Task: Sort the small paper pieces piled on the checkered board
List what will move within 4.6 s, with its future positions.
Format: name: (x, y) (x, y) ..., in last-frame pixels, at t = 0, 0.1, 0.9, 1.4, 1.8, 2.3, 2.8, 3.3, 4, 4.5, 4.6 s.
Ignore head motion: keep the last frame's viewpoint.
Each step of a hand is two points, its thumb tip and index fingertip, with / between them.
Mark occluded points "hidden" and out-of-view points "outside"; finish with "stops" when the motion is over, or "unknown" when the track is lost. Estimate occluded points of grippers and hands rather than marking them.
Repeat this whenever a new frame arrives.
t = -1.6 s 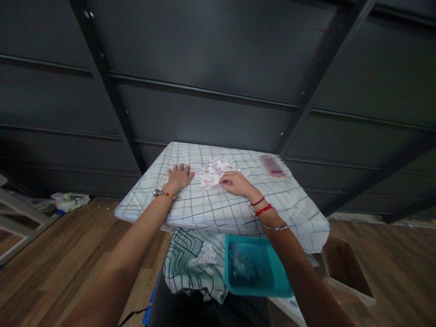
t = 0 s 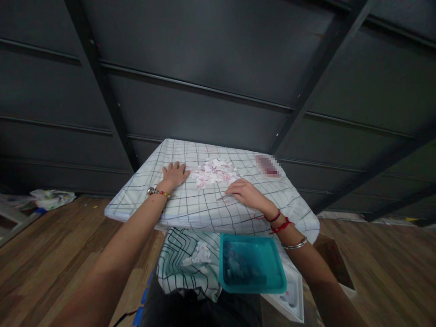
pink transparent protractor: (225, 196) (225, 199) (233, 207) (243, 218) (245, 221) (251, 224) (235, 195) (231, 170) (237, 176) stops
right hand: (233, 194)/(225, 197) (233, 196)/(225, 200) (239, 204)/(233, 208) (255, 217)/(243, 220) (256, 219)/(246, 220) (259, 224)/(249, 226) (242, 194)/(234, 193) (236, 169)/(229, 166) (243, 175)/(236, 174) stops

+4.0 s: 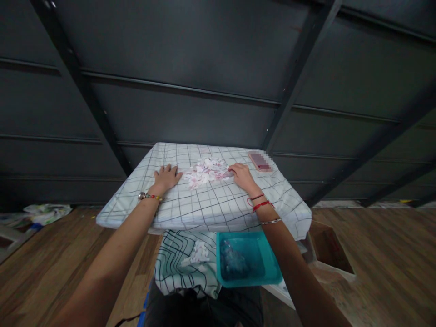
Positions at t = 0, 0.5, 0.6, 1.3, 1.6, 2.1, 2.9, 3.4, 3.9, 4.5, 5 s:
pink transparent protractor: (229, 174) (231, 174) (230, 176) (230, 175) (227, 178) (225, 178) (225, 181) (225, 185) (225, 185) (227, 190) (218, 193)
right hand: (235, 172)/(228, 172) (238, 174)/(230, 173) (237, 175)/(229, 174) (236, 173)/(230, 172) (231, 176)/(226, 176) (231, 176)/(226, 176) (229, 177)/(225, 178) (228, 181)/(224, 183) (231, 182)/(227, 184) (230, 190)/(225, 189) (222, 192)/(217, 191)

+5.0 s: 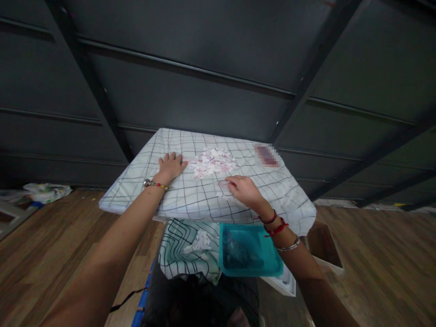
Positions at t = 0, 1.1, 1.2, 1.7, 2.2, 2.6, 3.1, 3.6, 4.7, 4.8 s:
pink transparent protractor: (224, 185) hidden hidden (220, 190) (216, 172) (203, 170) (201, 174) (204, 173) (209, 177) (209, 178)
right hand: (229, 185)/(223, 183) (206, 220)/(202, 221) (207, 220)/(202, 221) (227, 190)/(221, 186) (220, 171)/(215, 170) (208, 170)/(203, 170) (208, 173)/(200, 173) (210, 171)/(205, 172) (211, 175)/(210, 176) (212, 175)/(210, 176)

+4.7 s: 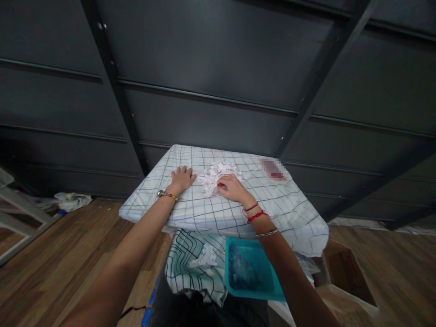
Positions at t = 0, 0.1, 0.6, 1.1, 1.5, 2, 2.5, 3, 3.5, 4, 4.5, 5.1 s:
pink transparent protractor: (217, 190) (216, 190) (214, 193) (214, 189) (213, 193) (212, 192) (211, 193) (212, 195) (212, 195) (217, 203) (225, 205) (231, 204)
right hand: (219, 187)/(217, 189) (219, 187)/(218, 188) (219, 190)/(216, 191) (216, 188)/(215, 190) (217, 191)/(214, 194) (215, 191)/(212, 194) (214, 192)/(213, 195) (216, 193)/(215, 196) (218, 192)/(216, 195) (223, 198)/(219, 203) (229, 199)/(226, 205) (233, 198)/(230, 203)

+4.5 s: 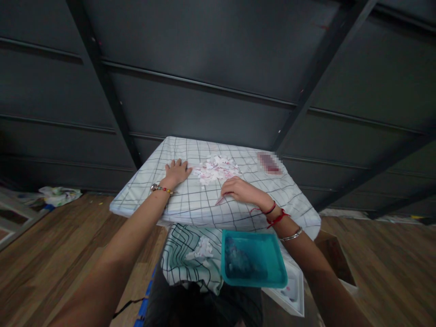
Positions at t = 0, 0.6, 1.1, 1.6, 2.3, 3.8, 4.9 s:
pink transparent protractor: (221, 199) (227, 198) (228, 199) (229, 198) (229, 200) (243, 217) (230, 198)
right hand: (225, 193)/(222, 199) (230, 192)/(226, 196) (231, 193)/(227, 197) (234, 193)/(230, 198) (234, 194)/(230, 199) (253, 212)/(244, 218) (235, 195)/(230, 197)

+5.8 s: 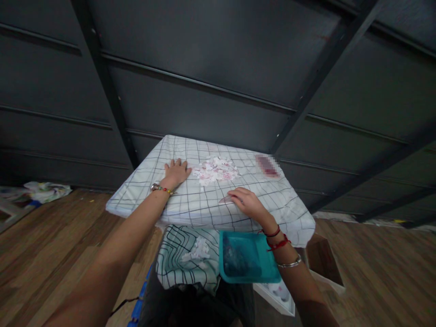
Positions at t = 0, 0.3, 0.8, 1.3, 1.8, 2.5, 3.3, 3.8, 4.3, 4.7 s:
pink transparent protractor: (227, 199) (231, 193) (235, 194) (235, 194) (235, 194) (235, 194) (232, 194) (229, 194) (216, 175) (206, 181)
teal plastic tray: (249, 257) (249, 257) (250, 258) (239, 256) (237, 254) (234, 248) stops
right hand: (232, 197)/(227, 196) (237, 195)/(233, 185) (223, 259)/(220, 239) (208, 281)/(208, 241) (207, 274)/(206, 240) (202, 263)/(203, 233) (242, 196)/(238, 193) (233, 192)/(233, 190) (222, 173)/(220, 173) (214, 179)/(211, 180)

